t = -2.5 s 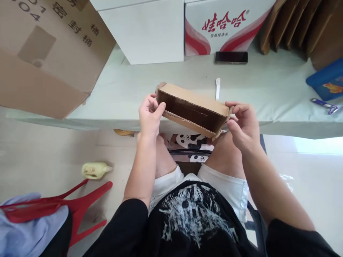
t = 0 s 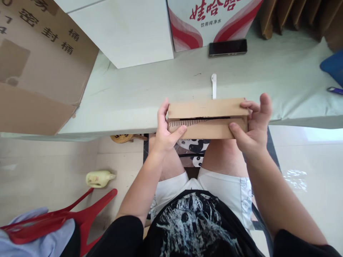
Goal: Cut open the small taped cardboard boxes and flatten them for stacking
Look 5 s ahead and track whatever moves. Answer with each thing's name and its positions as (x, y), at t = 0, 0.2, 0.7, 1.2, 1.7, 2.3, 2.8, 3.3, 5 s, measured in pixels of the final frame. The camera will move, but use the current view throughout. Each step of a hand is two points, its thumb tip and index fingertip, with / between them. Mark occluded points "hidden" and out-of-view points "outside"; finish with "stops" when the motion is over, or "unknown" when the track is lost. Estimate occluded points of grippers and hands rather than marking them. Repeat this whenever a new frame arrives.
small brown cardboard box: (207, 119) (207, 121) (206, 117) (207, 115) (192, 105) (186, 108) (188, 117) (193, 109) (195, 106)
left hand: (187, 129)/(169, 102) (187, 128)/(181, 113) (186, 122)/(181, 108) (182, 139)/(178, 112) (162, 112)/(158, 101) (144, 98)/(161, 98) (144, 92)/(160, 100) (160, 89)/(168, 105) (186, 96)/(184, 91)
right hand: (230, 126)/(252, 97) (230, 126)/(229, 118) (222, 140)/(229, 116) (222, 136)/(231, 114) (222, 137)/(231, 103) (217, 128)/(217, 102) (223, 123)/(216, 111) (220, 125)/(224, 97) (226, 105)/(220, 91)

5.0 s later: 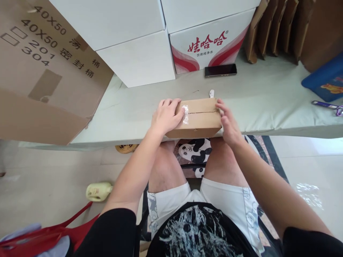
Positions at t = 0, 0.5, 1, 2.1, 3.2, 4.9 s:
small brown cardboard box: (194, 118) (194, 118) (193, 118) (189, 119) (187, 120) (193, 119)
white utility knife: (212, 94) (212, 94) hidden (188, 87) (189, 98) (245, 103)
left hand: (186, 109)/(184, 105) (182, 108)/(181, 103) (182, 108)/(181, 104) (177, 107)/(182, 103) (175, 112)/(182, 103) (176, 114)/(181, 101)

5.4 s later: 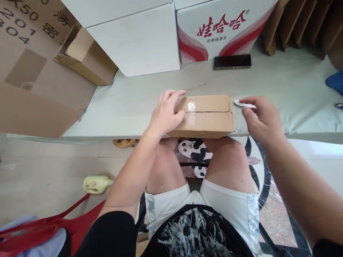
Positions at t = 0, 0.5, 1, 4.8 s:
small brown cardboard box: (200, 116) (197, 117) (194, 121) (210, 116)
left hand: (177, 114)/(186, 95) (165, 110)/(162, 100) (151, 114)/(169, 118) (147, 105)/(156, 106)
right hand: (241, 109)/(236, 103) (221, 131)/(225, 120) (233, 128)/(218, 133) unknown

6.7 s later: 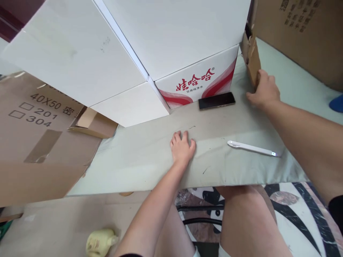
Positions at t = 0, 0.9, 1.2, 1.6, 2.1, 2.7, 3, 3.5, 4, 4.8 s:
small brown cardboard box: (95, 124) (95, 124) (95, 124) (93, 127) (98, 155) (149, 132) (172, 132) (172, 147) (178, 149) (181, 141)
left hand: (191, 140)/(186, 132) (139, 147)/(142, 141) (92, 138)/(91, 129) (84, 140)/(91, 142) (85, 186)/(91, 184) (119, 152)/(123, 157) (114, 143)/(127, 150) (138, 151)/(145, 148) (142, 158)/(145, 168) (153, 159)/(152, 152)

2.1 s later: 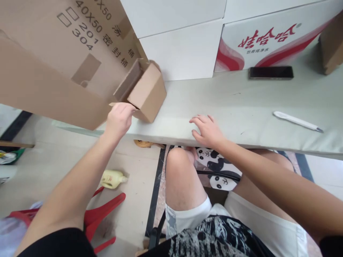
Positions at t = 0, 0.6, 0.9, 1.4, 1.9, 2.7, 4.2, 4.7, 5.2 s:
small brown cardboard box: (142, 91) (219, 70) (229, 83) (234, 91) (239, 95) (242, 89) (231, 110) (239, 104) (233, 105)
left hand: (135, 111)/(137, 113) (214, 66)/(209, 76) (187, 69)/(190, 83) (208, 83)/(210, 84) (212, 90)/(206, 103) (225, 92)/(222, 87) (209, 89)/(208, 92) (206, 89)/(210, 101) (215, 82)/(214, 79)
right hand: (194, 129)/(189, 123) (302, 70)/(304, 62) (284, 77)/(277, 71) (273, 70)/(265, 67) (278, 78)/(275, 76) (257, 85)/(281, 61) unknown

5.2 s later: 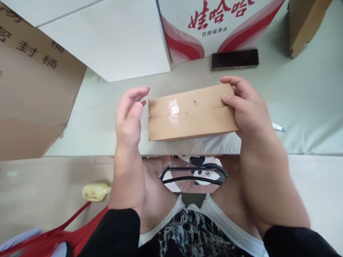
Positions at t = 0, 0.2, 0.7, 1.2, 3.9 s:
white utility knife: (278, 128) (278, 128) (261, 93) hidden hidden
small brown cardboard box: (192, 113) (201, 111) (202, 114) (200, 114) (197, 120)
left hand: (142, 102)/(148, 92) (181, 125)/(183, 117) (181, 123)/(182, 113) (178, 120)/(175, 107) (145, 114)/(163, 108)
right hand: (218, 97)/(216, 82) (259, 94)/(254, 84) (255, 101)/(255, 103) unknown

